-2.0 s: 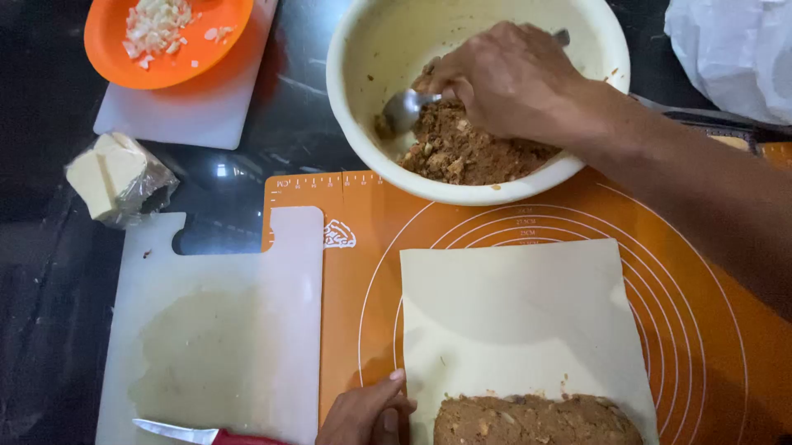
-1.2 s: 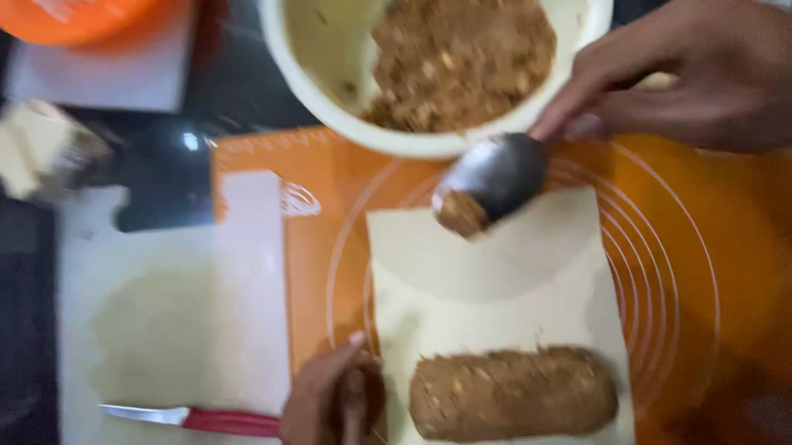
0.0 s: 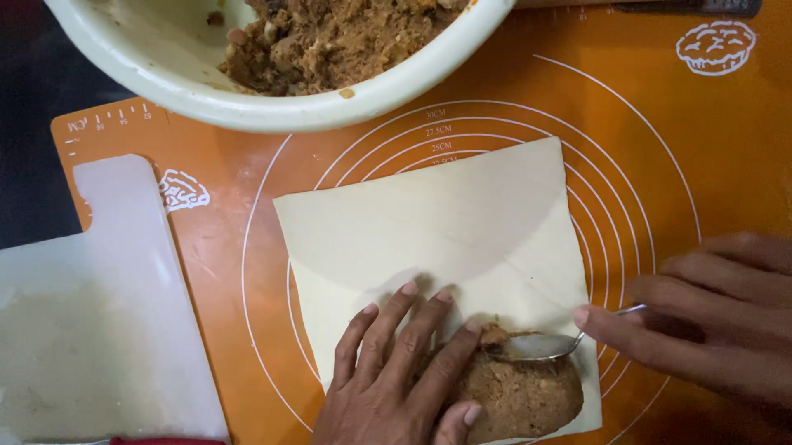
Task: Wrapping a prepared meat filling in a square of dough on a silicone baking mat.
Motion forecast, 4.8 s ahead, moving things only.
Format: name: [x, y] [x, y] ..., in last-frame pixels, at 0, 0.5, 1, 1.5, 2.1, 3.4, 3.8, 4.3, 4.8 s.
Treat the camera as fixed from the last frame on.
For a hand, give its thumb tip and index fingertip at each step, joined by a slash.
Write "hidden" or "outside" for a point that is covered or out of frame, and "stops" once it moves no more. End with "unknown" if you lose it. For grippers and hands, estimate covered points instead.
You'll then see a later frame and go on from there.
metal spoon: [563, 346] [566, 334] [548, 345] [560, 305] [551, 335] [571, 335] [576, 328] [559, 327] [572, 325]
left hand: [479, 402]/[471, 333] [479, 405]/[474, 346] [373, 414]/[382, 332] [346, 398]/[357, 325] [339, 397]/[352, 326] [337, 388]/[347, 320] [347, 379]/[352, 318] [344, 382]/[354, 322] [339, 390]/[348, 324]
right hand: [661, 347]/[583, 326] [647, 321]/[585, 309] [656, 352]/[573, 320] [648, 276]/[574, 265] [640, 337]/[574, 308] [655, 297]/[587, 291] [656, 303]/[586, 287] [650, 321]/[584, 295] [668, 295]/[598, 291]

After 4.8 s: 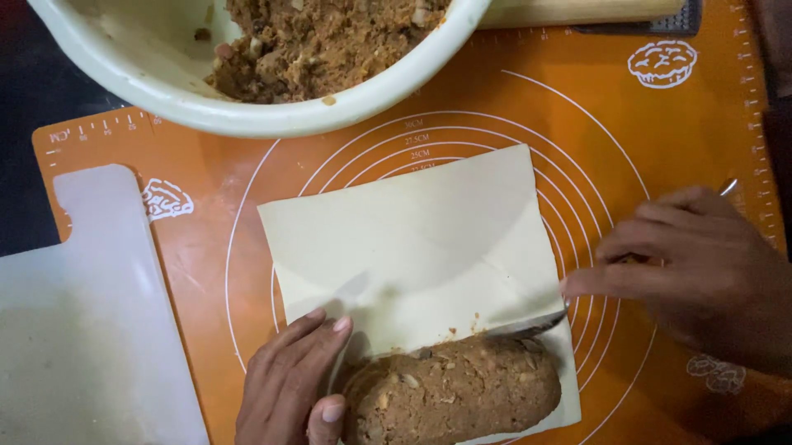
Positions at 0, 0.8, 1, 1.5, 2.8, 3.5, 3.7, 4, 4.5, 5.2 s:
metal spoon: [551, 320] [539, 322] [544, 317] [478, 344] [580, 316] [571, 384] [521, 390] [428, 436] [578, 350] [547, 341]
left hand: [331, 388]/[338, 327] [330, 388]/[336, 322] [331, 387]/[336, 324] [337, 389]/[341, 321] [333, 402]/[338, 335] outside/[297, 424] outside/[304, 440] outside outside/[298, 430] outside/[306, 413]
right hand: [636, 286]/[573, 286] [614, 285]/[561, 286] [625, 279]/[573, 279] [543, 305]/[498, 301] [689, 322]/[617, 295] outside/[628, 409] outside/[570, 410] [514, 438]/[463, 413] [694, 398]/[632, 358] [649, 374]/[588, 339]

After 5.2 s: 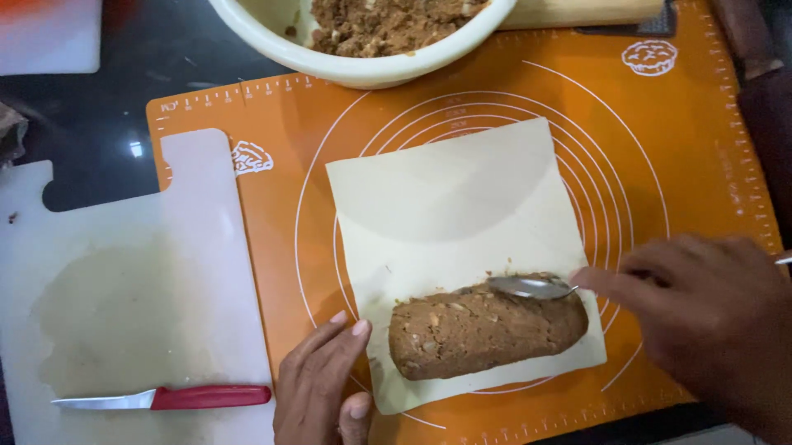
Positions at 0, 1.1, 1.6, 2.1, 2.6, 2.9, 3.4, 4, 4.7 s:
metal spoon: [553, 289] hidden outside outside [346, 15] [347, 17] outside [553, 138] [593, 337]
left hand: [357, 389]/[357, 330] [359, 379]/[349, 325] [371, 350]/[359, 309] [369, 346]/[362, 311] [365, 337]/[361, 309] [364, 337]/[360, 308] [367, 351]/[355, 311] [344, 384]/[338, 341] [449, 397]/[402, 376]

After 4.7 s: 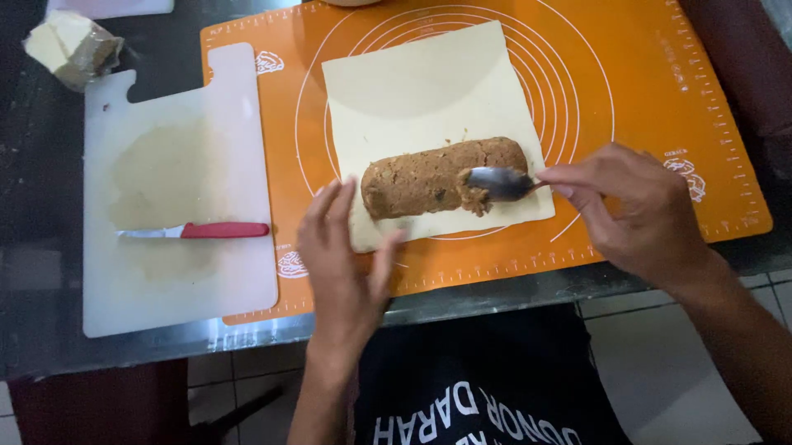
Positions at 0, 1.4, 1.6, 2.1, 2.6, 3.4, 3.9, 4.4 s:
metal spoon: [517, 184] [508, 198] [528, 207] [521, 218] [544, 199] [499, 207] [485, 201] [499, 218]
left hand: [396, 232]/[348, 181] [454, 225]/[412, 139] [454, 222]/[408, 139] [402, 200]/[371, 150] [387, 196]/[376, 152] [374, 196]/[368, 149] stops
right hand: [560, 187]/[545, 172] [570, 238]/[534, 208] [589, 253]/[554, 217] [583, 262]/[554, 229] [595, 250]/[571, 215] [564, 246]/[527, 216] [553, 238]/[512, 212] [560, 257]/[527, 229]

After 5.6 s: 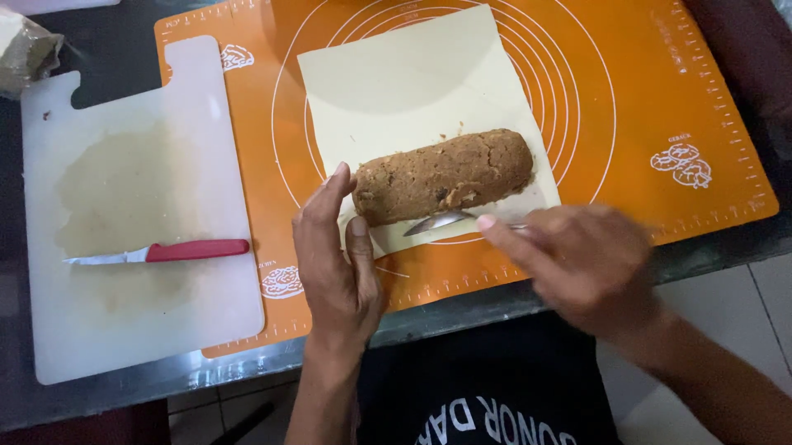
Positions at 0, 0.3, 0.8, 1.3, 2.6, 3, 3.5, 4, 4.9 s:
metal spoon: [455, 216] [498, 179] [468, 188] [506, 207] [569, 163] [536, 156] [487, 158] [551, 113] [502, 121]
left hand: [356, 215]/[341, 168] [354, 214]/[340, 167] [357, 216]/[339, 168] [354, 223]/[336, 174] [355, 224]/[339, 175] [353, 224]/[334, 174] [352, 216]/[334, 167] [344, 217]/[325, 165] [328, 249]/[308, 214]
right hand: [529, 235]/[493, 219] [576, 166]/[526, 165] [528, 197]/[500, 184] [595, 234]/[556, 207] [664, 151]/[594, 149] [628, 132]/[563, 132] [567, 141]/[521, 140] [653, 60]/[582, 79] [571, 79]/[519, 84]

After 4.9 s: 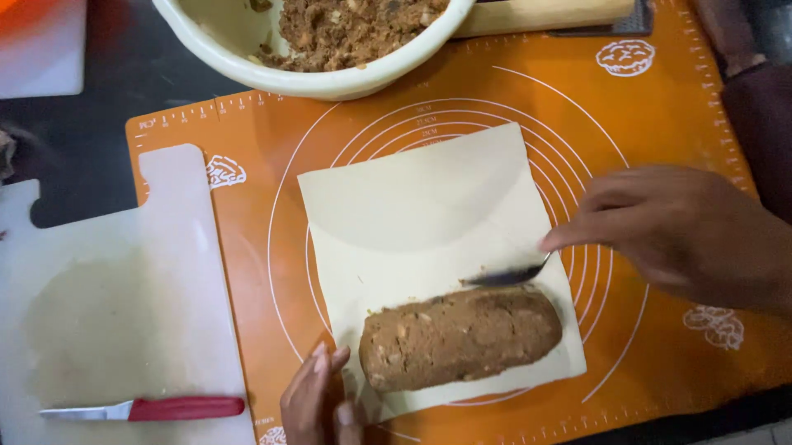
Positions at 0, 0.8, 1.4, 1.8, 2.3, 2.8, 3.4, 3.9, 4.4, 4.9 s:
metal spoon: [526, 273] [434, 297] [478, 304] [477, 290] [504, 374] [518, 391] [611, 362] [599, 377] [598, 381] [614, 334]
left hand: [339, 394]/[316, 358] [348, 387]/[328, 353] [339, 380]/[331, 344] [335, 386]/[321, 358] [320, 391]/[297, 366] outside/[272, 412] outside/[269, 426] outside/[276, 426] stops
right hand: [605, 239]/[548, 240] [512, 270]/[452, 266] [542, 323]/[481, 287] [583, 297]/[510, 283] [592, 413]/[536, 381] outside/[553, 414] [661, 413]/[634, 388] [650, 420]/[635, 398] [645, 425]/[618, 395] [685, 374]/[649, 348]

